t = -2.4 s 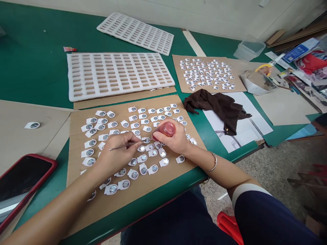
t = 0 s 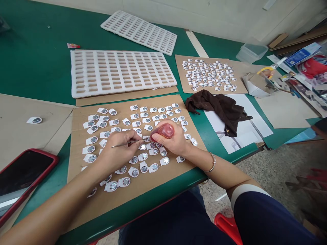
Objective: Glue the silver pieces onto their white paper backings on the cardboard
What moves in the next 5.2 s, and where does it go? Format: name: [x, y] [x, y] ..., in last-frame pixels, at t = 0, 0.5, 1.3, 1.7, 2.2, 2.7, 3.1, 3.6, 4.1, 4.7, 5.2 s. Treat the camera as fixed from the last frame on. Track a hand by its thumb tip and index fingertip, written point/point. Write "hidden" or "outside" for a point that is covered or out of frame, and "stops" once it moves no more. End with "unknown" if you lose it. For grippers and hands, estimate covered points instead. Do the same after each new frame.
red glue squeeze bottle: [164, 132] [173, 122] [172, 91] [171, 92] [169, 92] [161, 102] [156, 111] stops
thin metal pick tool: [128, 143] [128, 143] [128, 132] [130, 133] [130, 133] [143, 145] [152, 154] stops
left hand: [144, 140]/[142, 143] [143, 141]/[141, 143] [144, 130]/[142, 132] [144, 130]/[143, 132] [145, 129]/[144, 133] [145, 137]/[149, 142] [146, 140]/[151, 145] stops
right hand: [152, 136]/[157, 131] [165, 118]/[167, 118] [170, 77]/[167, 88] [168, 79]/[167, 88] [166, 81]/[166, 89] [150, 100]/[156, 101] [142, 117]/[151, 110] [141, 117]/[150, 112] [141, 118]/[150, 112] [142, 116]/[151, 110] [142, 115]/[151, 110]

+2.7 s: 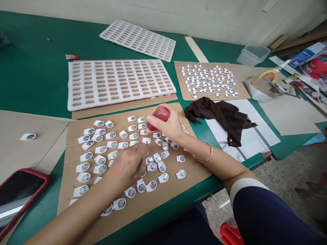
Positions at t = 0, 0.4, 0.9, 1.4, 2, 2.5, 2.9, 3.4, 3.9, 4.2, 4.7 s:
red glue squeeze bottle: [159, 116] [154, 125] [153, 127] [153, 127] [153, 125] [154, 125] [154, 126] [153, 127] [152, 128] [153, 125] [170, 136]
thin metal pick tool: [141, 162] [150, 172] [150, 172] [150, 172] [149, 171] [148, 171] [147, 171] [146, 170] [137, 159] [133, 147] [128, 142]
left hand: [143, 153]/[147, 157] [144, 155]/[149, 160] [144, 156]/[150, 160] [143, 156]/[149, 159] [144, 156]/[148, 161] [142, 156]/[148, 162] [143, 157]/[147, 163] [143, 157]/[146, 162] [144, 151]/[144, 157] [145, 145]/[143, 149] [142, 143]/[140, 145]
right hand: [146, 116]/[154, 115] [139, 133]/[149, 124] [138, 133]/[148, 126] [138, 134]/[148, 126] [138, 132]/[149, 124] [139, 131]/[148, 123] [140, 132]/[148, 124] [139, 133]/[148, 125] [138, 134]/[146, 125] [141, 133]/[148, 122] [159, 140]/[165, 131]

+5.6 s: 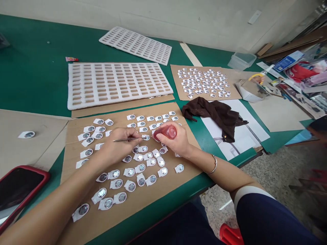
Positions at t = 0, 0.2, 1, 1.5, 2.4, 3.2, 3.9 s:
red glue squeeze bottle: [166, 133] [165, 133] [165, 134] [165, 134] [165, 134] [162, 135] [173, 93]
thin metal pick tool: [128, 140] [128, 140] [128, 140] [128, 140] [127, 140] [127, 140] [122, 130]
left hand: [141, 139]/[140, 142] [141, 139]/[141, 141] [141, 139]/[139, 142] [142, 140]/[140, 141] [142, 139]/[140, 142] [142, 139]/[140, 142] [138, 127]/[135, 128]
right hand: [156, 136]/[161, 130] [156, 136]/[161, 130] [156, 137]/[161, 131] [156, 138]/[160, 132] [155, 139]/[159, 132] [152, 139]/[156, 132] [176, 76]/[171, 87]

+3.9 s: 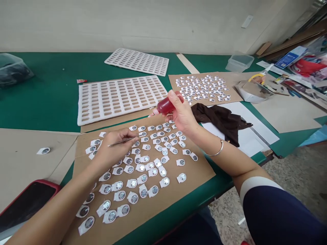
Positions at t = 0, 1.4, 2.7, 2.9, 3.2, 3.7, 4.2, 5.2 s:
red glue squeeze bottle: [168, 105] [146, 115] [143, 123] [143, 122] [143, 122] [144, 120] [144, 120] [152, 125]
thin metal pick tool: [124, 142] [143, 162] [147, 165] [147, 165] [146, 164] [146, 164] [146, 163] [131, 141]
left hand: [139, 138]/[137, 139] [137, 153]/[144, 156] [141, 151]/[148, 154] [141, 152]/[147, 154] [141, 151]/[147, 154] [142, 151]/[147, 155] [141, 151]/[146, 154] [143, 141]/[141, 144]
right hand: [168, 90]/[166, 99] [134, 114]/[144, 114] [131, 127]/[140, 122] [131, 126]/[140, 122] [132, 126]/[140, 121] [132, 123]/[141, 120] [132, 123]/[142, 120] [140, 132]/[147, 122]

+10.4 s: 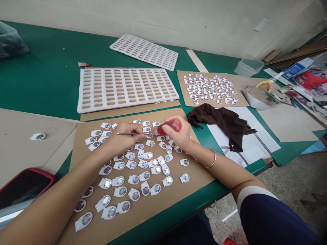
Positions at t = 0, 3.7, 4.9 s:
red glue squeeze bottle: [170, 127] [220, 120] [178, 99]
thin metal pick tool: [132, 134] [78, 172] [141, 147]
left hand: [146, 136]/[143, 138] [120, 154]/[115, 150] [152, 144]/[153, 144]
right hand: [162, 126]/[167, 122] [228, 106]/[217, 116] [182, 88]/[172, 99]

